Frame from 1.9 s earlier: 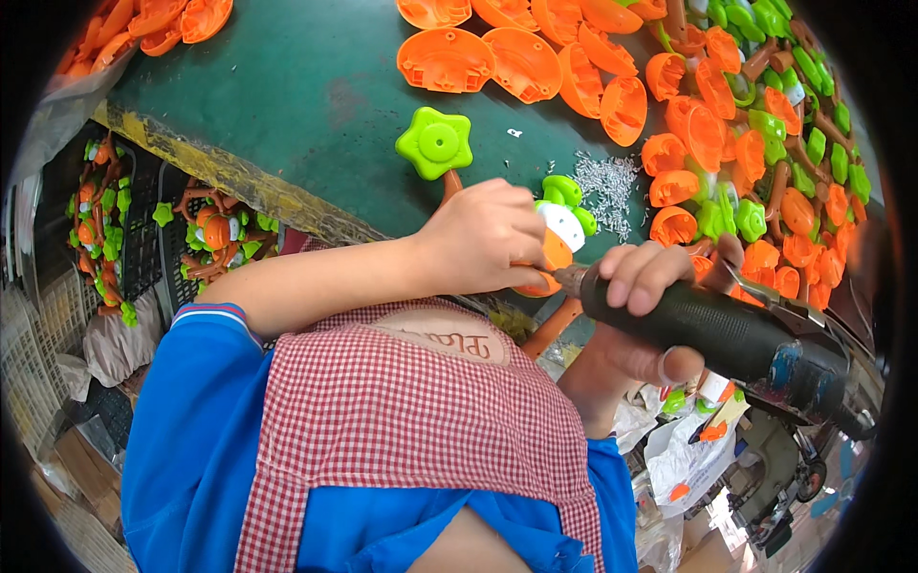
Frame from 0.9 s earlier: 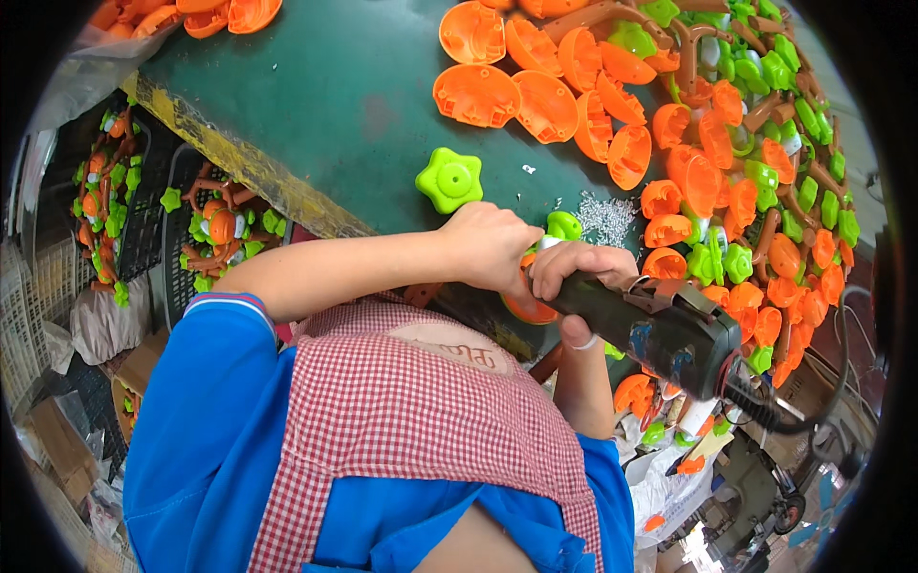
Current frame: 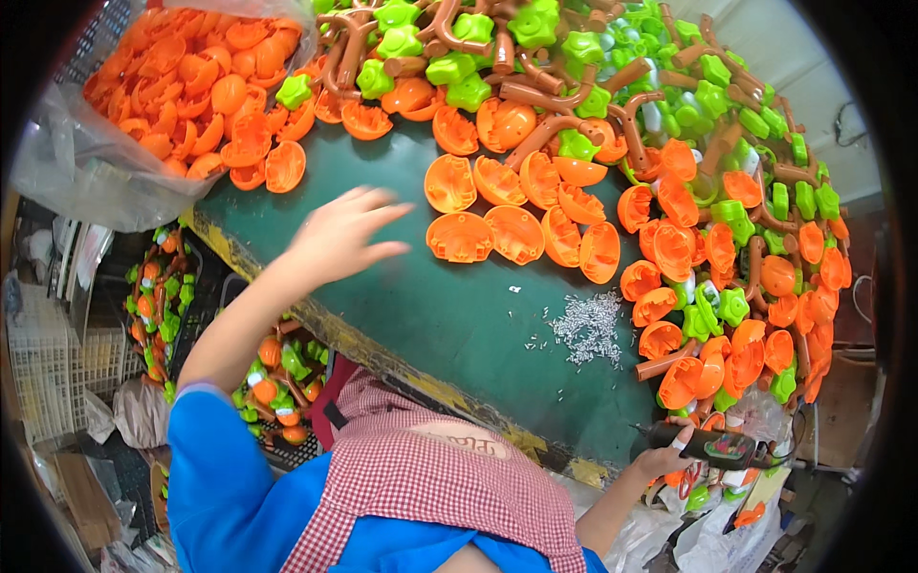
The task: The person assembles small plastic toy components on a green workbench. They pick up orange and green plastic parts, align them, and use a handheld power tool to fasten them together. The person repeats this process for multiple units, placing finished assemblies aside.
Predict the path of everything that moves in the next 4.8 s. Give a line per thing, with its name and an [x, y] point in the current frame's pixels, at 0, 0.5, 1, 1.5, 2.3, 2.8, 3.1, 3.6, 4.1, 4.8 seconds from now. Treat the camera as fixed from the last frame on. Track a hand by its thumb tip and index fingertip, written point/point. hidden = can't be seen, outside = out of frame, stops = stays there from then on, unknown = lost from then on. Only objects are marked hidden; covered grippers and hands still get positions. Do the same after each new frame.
black electric screwdriver: [706, 446] [719, 408] stops
green ring with white eyes: hidden hidden hidden [483, 308] [485, 334] [503, 340] [514, 336] [513, 343] [532, 332] [533, 344]
brown branch with green star: hidden hidden hidden hidden [760, 254] [600, 393] [586, 403] [575, 391] [576, 394] [585, 393]
left hand: [403, 251]/[406, 206] [650, 101]/[652, 95] [636, 72]/[639, 55] [478, 355]/[491, 308] [450, 377]/[454, 370] [478, 385]/[485, 376] [482, 383]/[490, 373] [482, 383]/[482, 373] [499, 384]/[498, 375] [359, 22]/[336, 8]
right hand: [688, 425]/[687, 421] [663, 381]/[680, 375] [692, 283]/[696, 275] [714, 295]/[716, 286] [751, 267]/[761, 272] [583, 414]/[574, 408] [570, 417]/[557, 410] [565, 405]/[568, 409] [526, 390]/[519, 370] [530, 395]/[524, 382]

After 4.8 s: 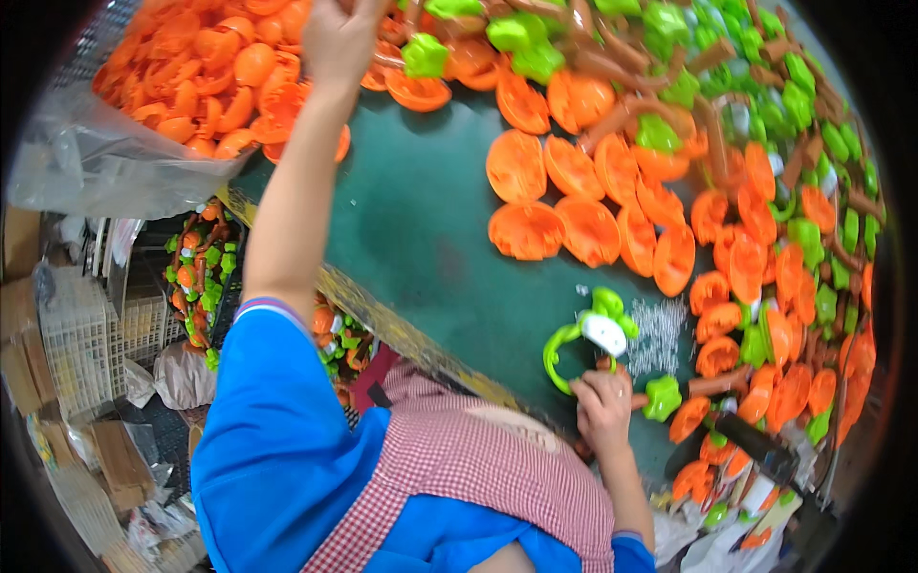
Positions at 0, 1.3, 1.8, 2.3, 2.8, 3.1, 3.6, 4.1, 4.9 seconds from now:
green ring with white eyes: [590, 344] [574, 355] [574, 355] [574, 356] [584, 344] [579, 351] [567, 349] [569, 353] [585, 340]
brown branch with green star: [635, 401] [628, 403] [626, 402] [607, 414] [634, 383] [623, 396] [610, 395] [610, 404] [633, 403]
brown branch with green star: hidden [497, 320] [502, 328] [491, 303] [486, 334] [485, 332] [472, 332] [472, 341] [479, 343]
orange back half shell: hidden hidden hidden [636, 399] [552, 428] [565, 372] [554, 367] [558, 370] hidden
orange face half shell: [674, 258] [674, 258] [674, 258] [674, 258] [674, 258] [674, 258] [674, 258] [658, 301] [566, 377]
left hand: outside [493, 353]/[492, 316] [352, 148]/[352, 141] [554, 355]/[554, 303] [603, 320]/[577, 329] [596, 334]/[574, 333] [585, 344]/[565, 329] [586, 345]/[570, 334] [597, 347]/[572, 334]
right hand: [580, 397]/[576, 385] [567, 407]/[562, 397] [555, 416]/[561, 399] [645, 403]/[646, 386] [573, 432]/[561, 400] [572, 398]/[566, 358] [578, 402]/[575, 398] [662, 328]/[696, 283] [563, 409]/[588, 367]

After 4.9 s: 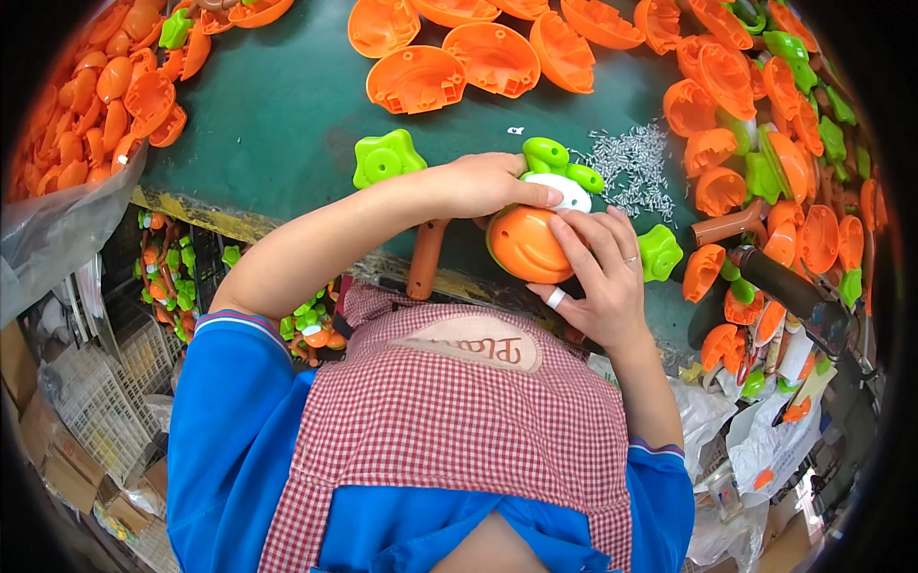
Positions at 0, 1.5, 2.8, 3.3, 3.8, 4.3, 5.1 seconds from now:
black electric screwdriver: [786, 288] [786, 288] [752, 293] [753, 327] [762, 324] [744, 285] [766, 260]
green ring with white eyes: [549, 195] [554, 203] [569, 190] [568, 190] [568, 189] [574, 196] [579, 203]
brown branch with green star: [631, 265] [607, 275] [614, 275] [611, 275] [612, 276] [604, 289] [612, 281]
brown branch with green star: [426, 229] [426, 236] [425, 213] [438, 198] [438, 208] [440, 208] [444, 213]
orange face half shell: [535, 244] [538, 249] [549, 239] [554, 260] [564, 239] [565, 240] [571, 248]
left hand: [564, 199]/[535, 193] [548, 262]/[536, 190] [545, 237]/[545, 194] [592, 233]/[602, 219] [567, 267]/[572, 202] [571, 266]/[572, 181] [577, 280]/[572, 191]
right hand: [542, 284]/[557, 224] [640, 198]/[640, 183] [751, 317]/[753, 214] [780, 449]/[839, 271] [790, 428]/[832, 263] [746, 401]/[741, 155] [758, 306]/[693, 110]

